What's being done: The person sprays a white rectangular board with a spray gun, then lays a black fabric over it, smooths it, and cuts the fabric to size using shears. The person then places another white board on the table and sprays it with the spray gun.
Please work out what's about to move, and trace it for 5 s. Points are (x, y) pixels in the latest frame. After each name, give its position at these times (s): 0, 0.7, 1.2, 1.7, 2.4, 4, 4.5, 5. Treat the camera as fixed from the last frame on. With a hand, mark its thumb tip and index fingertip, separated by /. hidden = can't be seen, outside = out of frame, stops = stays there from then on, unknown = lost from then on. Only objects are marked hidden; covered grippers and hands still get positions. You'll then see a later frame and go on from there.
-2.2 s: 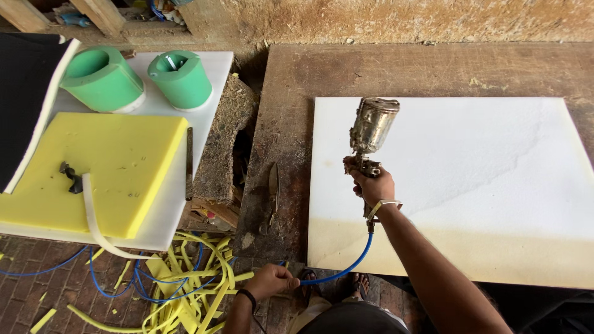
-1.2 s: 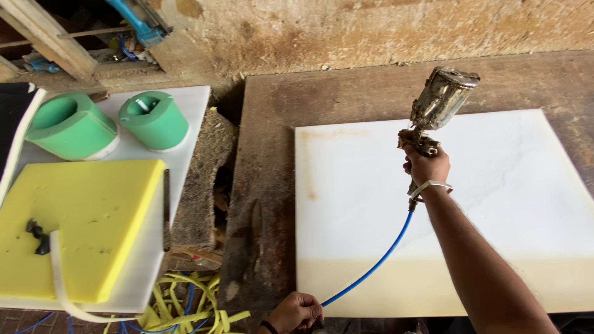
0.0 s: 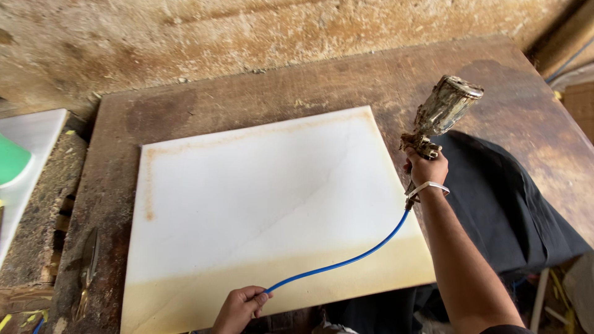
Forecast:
metal spray gun: (432, 129) (449, 277) (295, 313) (114, 298) (207, 261) hidden (192, 238) (242, 242)
blue air hose: (345, 263) outside outside outside outside outside outside outside
left hand: (267, 294)/(271, 298) (232, 326)/(236, 329) outside outside outside outside outside outside
right hand: (410, 148)/(413, 149) (418, 290)/(423, 294) outside outside/(130, 329) (197, 306)/(217, 273) (104, 297)/(105, 285) (191, 273)/(200, 267) (232, 276)/(238, 267)

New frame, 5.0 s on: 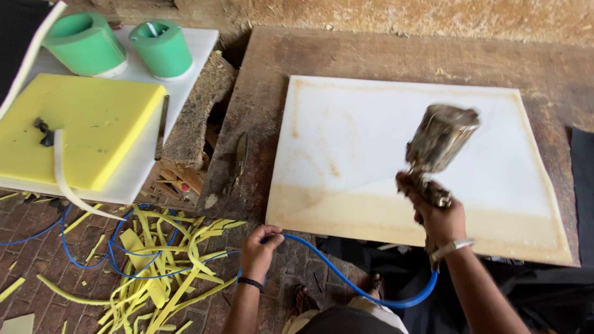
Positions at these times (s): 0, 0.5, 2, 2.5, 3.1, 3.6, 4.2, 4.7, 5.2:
metal spray gun: (430, 165) (429, 147) (537, 169) (545, 175) (516, 159) (589, 140) (579, 166) outside outside
blue air hose: (353, 286) (346, 270) (424, 270) (428, 273) (440, 273) (457, 256) (473, 277) (482, 258) (493, 283)
left hand: (281, 236)/(279, 231) (279, 226)/(277, 223) (358, 209)/(356, 204) (370, 214)/(368, 209) (373, 219)/(371, 213) (380, 222)/(378, 218) (405, 222)/(402, 218) (406, 218)/(402, 215) (426, 234)/(423, 231)
right hand: (411, 194)/(412, 190) (407, 177)/(417, 161) (511, 193)/(522, 180) (521, 199)/(532, 187) (504, 185)/(507, 175) (554, 164)/(565, 155) (557, 193)/(567, 181) outside (592, 206)/outside

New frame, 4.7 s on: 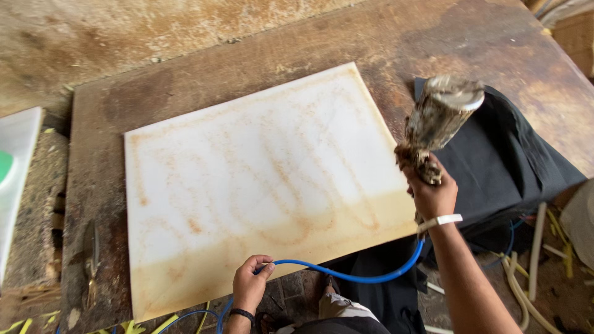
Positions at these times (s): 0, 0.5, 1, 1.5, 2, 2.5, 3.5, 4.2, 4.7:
metal spray gun: (431, 139) (436, 168) (459, 185) (391, 255) (209, 253) (115, 206) (166, 164) (97, 239) (56, 206)
blue air hose: (353, 277) (366, 302) (371, 323) outside outside outside (133, 298) (68, 329) (37, 321)
left hand: (272, 265)/(269, 260) (295, 273)/(293, 270) (290, 286)/(289, 281) (248, 324)/(247, 312) outside outside (66, 286)/(72, 281) (36, 266)/(48, 263) outside/(10, 320)
right hand: (406, 170)/(420, 152) (418, 201)/(435, 182) (432, 215)/(446, 199) (369, 295)/(376, 276) (202, 295)/(209, 283) (112, 246)/(121, 233) (153, 191)/(166, 184) (83, 254)/(102, 243) (47, 231)/(62, 219)

